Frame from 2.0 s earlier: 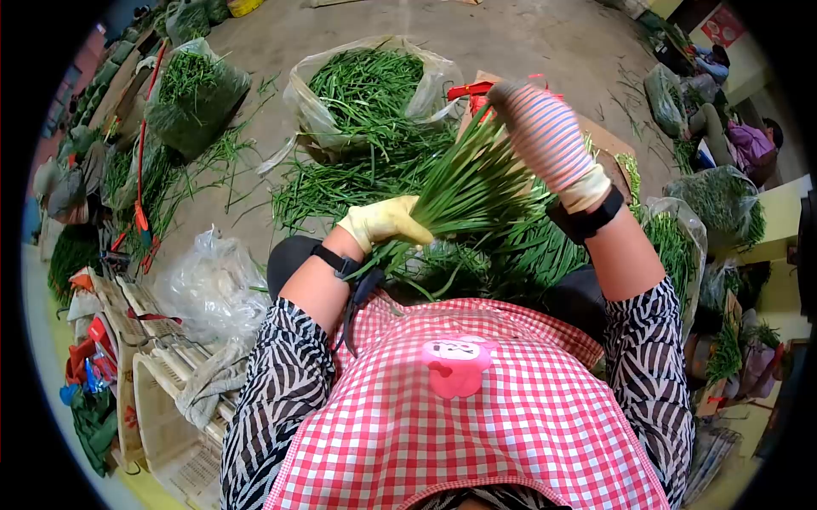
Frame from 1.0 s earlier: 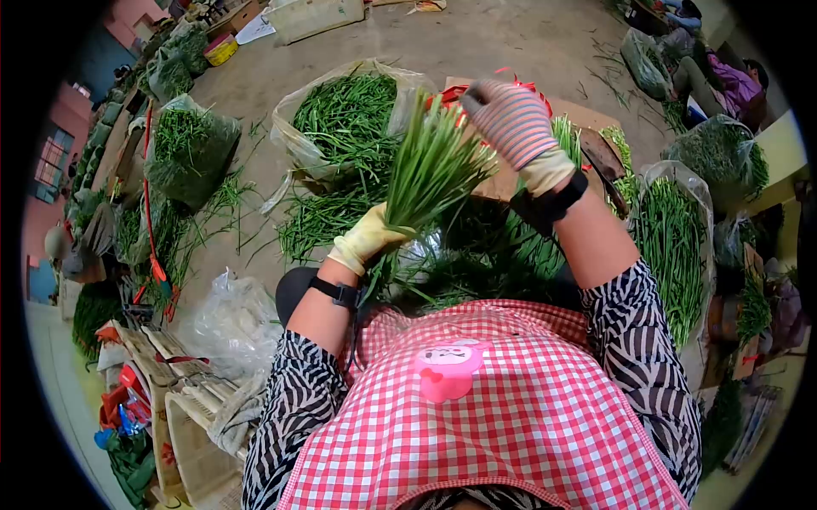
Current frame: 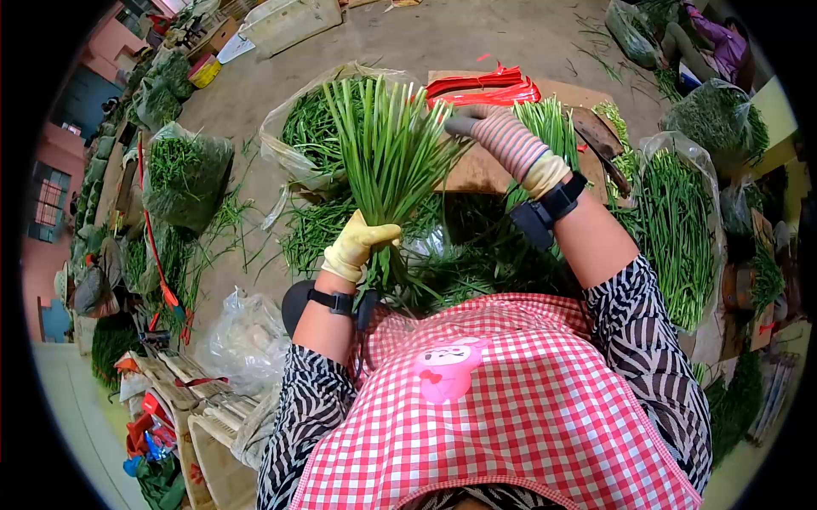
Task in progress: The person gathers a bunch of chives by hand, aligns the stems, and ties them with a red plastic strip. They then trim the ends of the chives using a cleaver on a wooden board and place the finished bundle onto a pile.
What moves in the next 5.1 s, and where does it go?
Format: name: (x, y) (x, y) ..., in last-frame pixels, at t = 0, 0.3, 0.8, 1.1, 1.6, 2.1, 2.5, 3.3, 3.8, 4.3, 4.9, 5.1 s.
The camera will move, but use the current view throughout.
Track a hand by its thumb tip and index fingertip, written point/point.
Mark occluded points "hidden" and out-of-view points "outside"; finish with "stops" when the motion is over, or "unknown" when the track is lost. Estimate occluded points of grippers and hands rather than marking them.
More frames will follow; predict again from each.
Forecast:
bunch of green chives: (387, 178) (381, 178) (378, 179) (382, 183) (384, 183) (374, 181) (360, 174) (471, 162) (436, 181) (440, 178) (443, 179) (419, 169)
left hand: (398, 229)/(406, 210) (395, 226)/(405, 209) (392, 222)/(400, 211) (398, 227)/(406, 214) (398, 230)/(409, 216) (388, 226)/(400, 212) (385, 216)/(396, 198) (412, 168)/(380, 127) (366, 123)/(354, 93) (366, 123)/(364, 138) (397, 149)/(390, 108) (415, 135)/(397, 101)
right hand: (445, 121)/(447, 125) (578, 48)/(552, 40) (492, 139)/(484, 135) (440, 156)/(438, 149) (436, 158)/(433, 154) (534, 53)/(531, 50) (486, 211)/(481, 193) (462, 146)/(444, 134) (429, 195)/(406, 175) (424, 196)/(414, 179) (424, 192)/(424, 174) (423, 188)/(428, 138)

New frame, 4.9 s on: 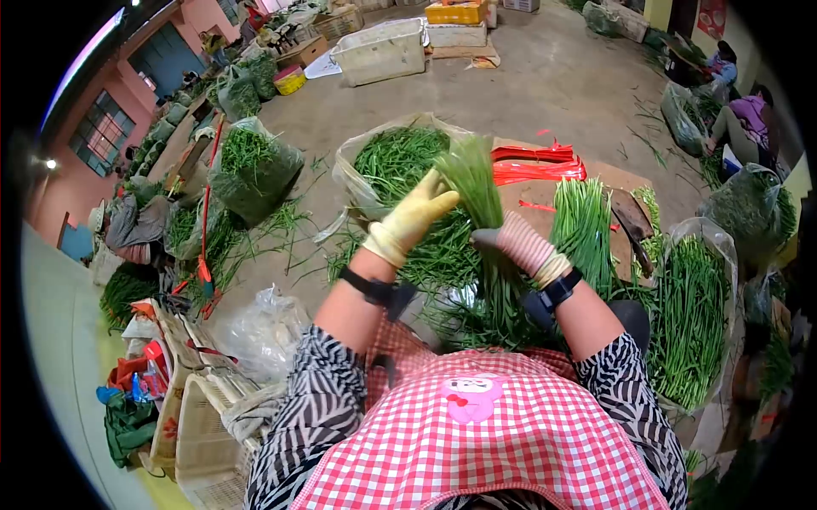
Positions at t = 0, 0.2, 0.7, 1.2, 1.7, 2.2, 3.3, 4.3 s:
bunch of green chives: (492, 229) (474, 217) (449, 256) (412, 228) (358, 200) (369, 202) (503, 222) (425, 149)
left hand: (462, 195)/(461, 162) (477, 188)/(468, 158) (467, 207)/(473, 201) (367, 149)/(377, 151) (264, 129)/(272, 128) (282, 123)/(287, 127) (496, 135)/(496, 132) (352, 79)/(361, 81)
right hand: (474, 237)/(476, 224) (474, 234)/(486, 194) (482, 166)/(475, 140) (552, 128)/(535, 113) (549, 199)/(536, 198) (451, 211)/(450, 208) (480, 221)/(509, 162) (467, 213)/(476, 209)

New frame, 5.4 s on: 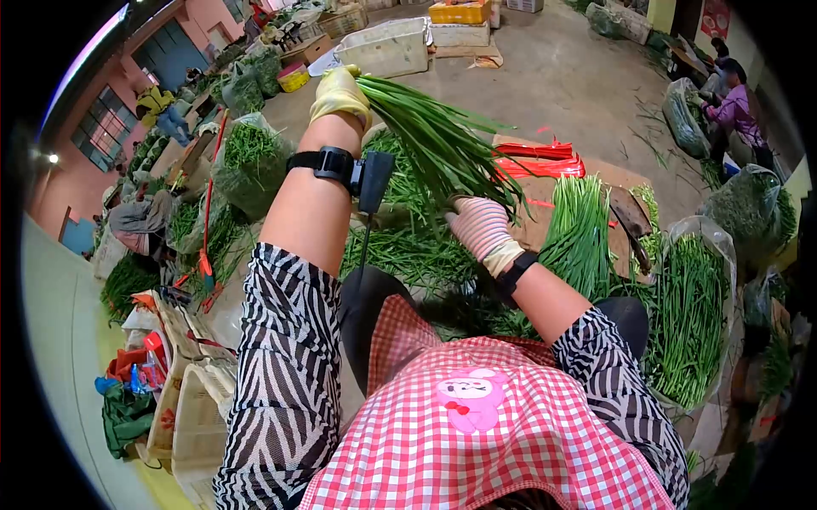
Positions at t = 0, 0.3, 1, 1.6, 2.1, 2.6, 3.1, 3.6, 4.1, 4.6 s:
bunch of green chives: (431, 138) (426, 146) (564, 237) (556, 254) (577, 243) stops
left hand: (347, 63)/(352, 66) (342, 71)/(348, 72) (587, 151)/(589, 156) (583, 198)/(593, 191) (589, 225)/(602, 209) (588, 224)/(599, 217) (588, 223)/(598, 215) (587, 225)/(599, 216) (545, 222)/(560, 207) (579, 220)/(597, 204)
right hand: (444, 217)/(455, 206) (464, 242)/(464, 241) (547, 223)/(555, 214) (566, 206)/(571, 207) (614, 188)/(609, 185) (588, 192)/(593, 194) (587, 187)/(589, 190) (672, 209)/(675, 208) (726, 368)/(725, 361) (651, 376)/(685, 374)

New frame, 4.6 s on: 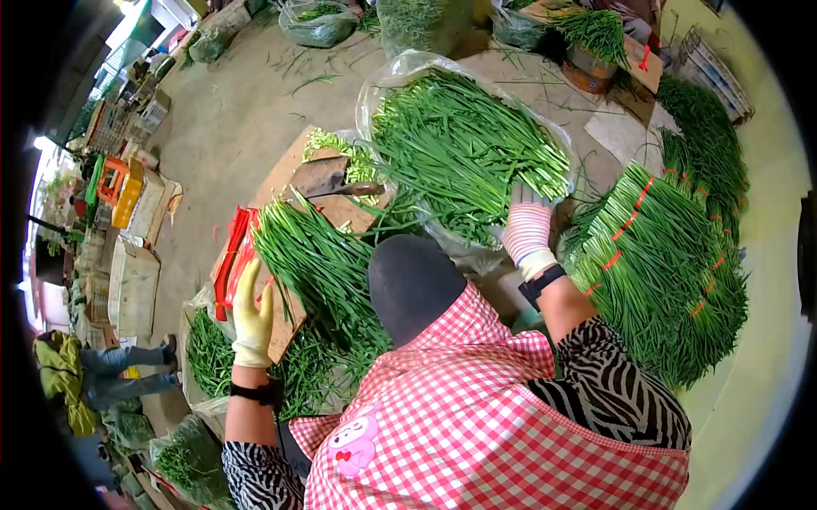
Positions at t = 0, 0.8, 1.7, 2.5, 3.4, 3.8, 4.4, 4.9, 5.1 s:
bunch of green chives: hidden hidden (440, 193) (250, 261) (252, 423) (252, 420) (250, 425) (257, 413) (251, 412)
left hand: (266, 286)/(256, 260) (406, 207)/(419, 177) (399, 204)/(404, 175) (259, 227)/(266, 219) (265, 428)/(268, 406) (259, 421)/(256, 403) (255, 423)/(263, 416) (268, 412)/(267, 402) (264, 414)/(268, 407)
right hand: (496, 226)/(519, 181) (521, 177)/(530, 177) (490, 210)/(493, 210) (433, 104)/(421, 92) (215, 417)/(214, 404) (219, 395)/(220, 383) (200, 351)/(197, 337) (225, 380)/(213, 365) (223, 371)/(217, 363)

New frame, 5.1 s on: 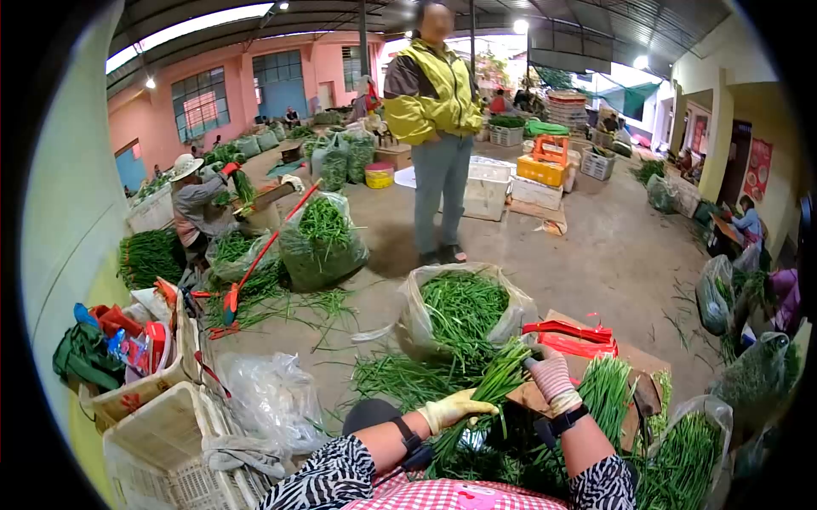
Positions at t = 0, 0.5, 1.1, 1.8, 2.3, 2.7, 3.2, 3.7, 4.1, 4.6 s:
left hand: (496, 406)/(496, 406) (486, 398)/(489, 404) (499, 400)/(500, 409) (500, 403)/(501, 399) (503, 407)/(504, 400) (502, 408)/(505, 403) (492, 396)/(492, 397) (502, 403)/(504, 393) (488, 395)/(491, 379) (498, 401)/(502, 380)
right hand: (524, 359)/(525, 350) (592, 330)/(589, 323) (549, 347)/(550, 346) (527, 372)/(531, 370) (543, 361)/(545, 349) (536, 370)/(542, 370) (626, 331)/(624, 329) (522, 366)/(530, 364) (553, 392)/(554, 375) (534, 365)/(536, 364)

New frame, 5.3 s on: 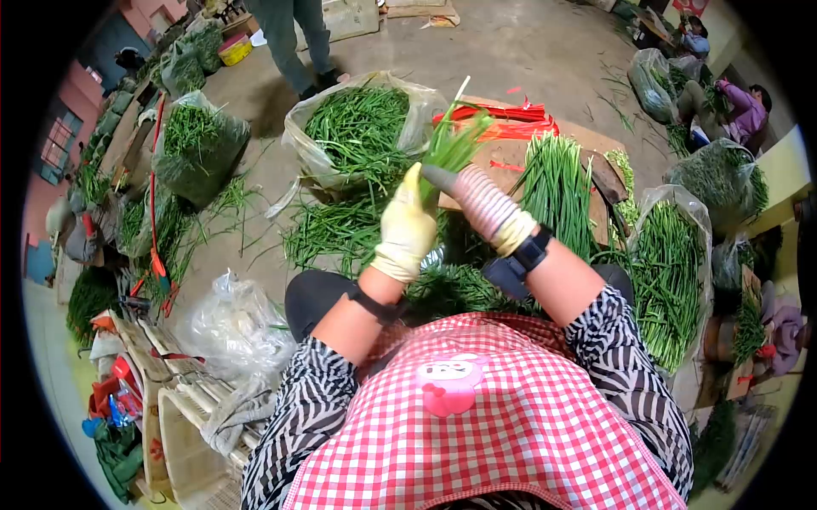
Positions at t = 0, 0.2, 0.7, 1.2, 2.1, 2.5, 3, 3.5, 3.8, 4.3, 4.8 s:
bunch of green chives: (437, 178) (457, 176) (429, 219) (422, 213) (420, 220) (422, 215) (419, 219) (408, 202) (445, 200) (456, 215) (450, 247)
left hand: (427, 195)/(420, 165) (460, 224)/(426, 169) (443, 240)/(451, 230) (440, 230)/(447, 213) (437, 238)/(444, 224) (441, 230)/(443, 215) (438, 235)/(445, 223) (427, 210)/(431, 200) (476, 223)/(472, 200) (405, 167)/(429, 156) (433, 190)/(449, 188)
right hand: (425, 172)/(420, 166) (441, 155)/(437, 158) (443, 160)/(453, 129) (486, 121)/(487, 117) (508, 102)/(500, 106) (464, 154)/(460, 154) (464, 139)/(466, 152) (511, 167)/(510, 154) (426, 197)/(435, 177) (436, 218)/(440, 214) (450, 247)/(450, 233)

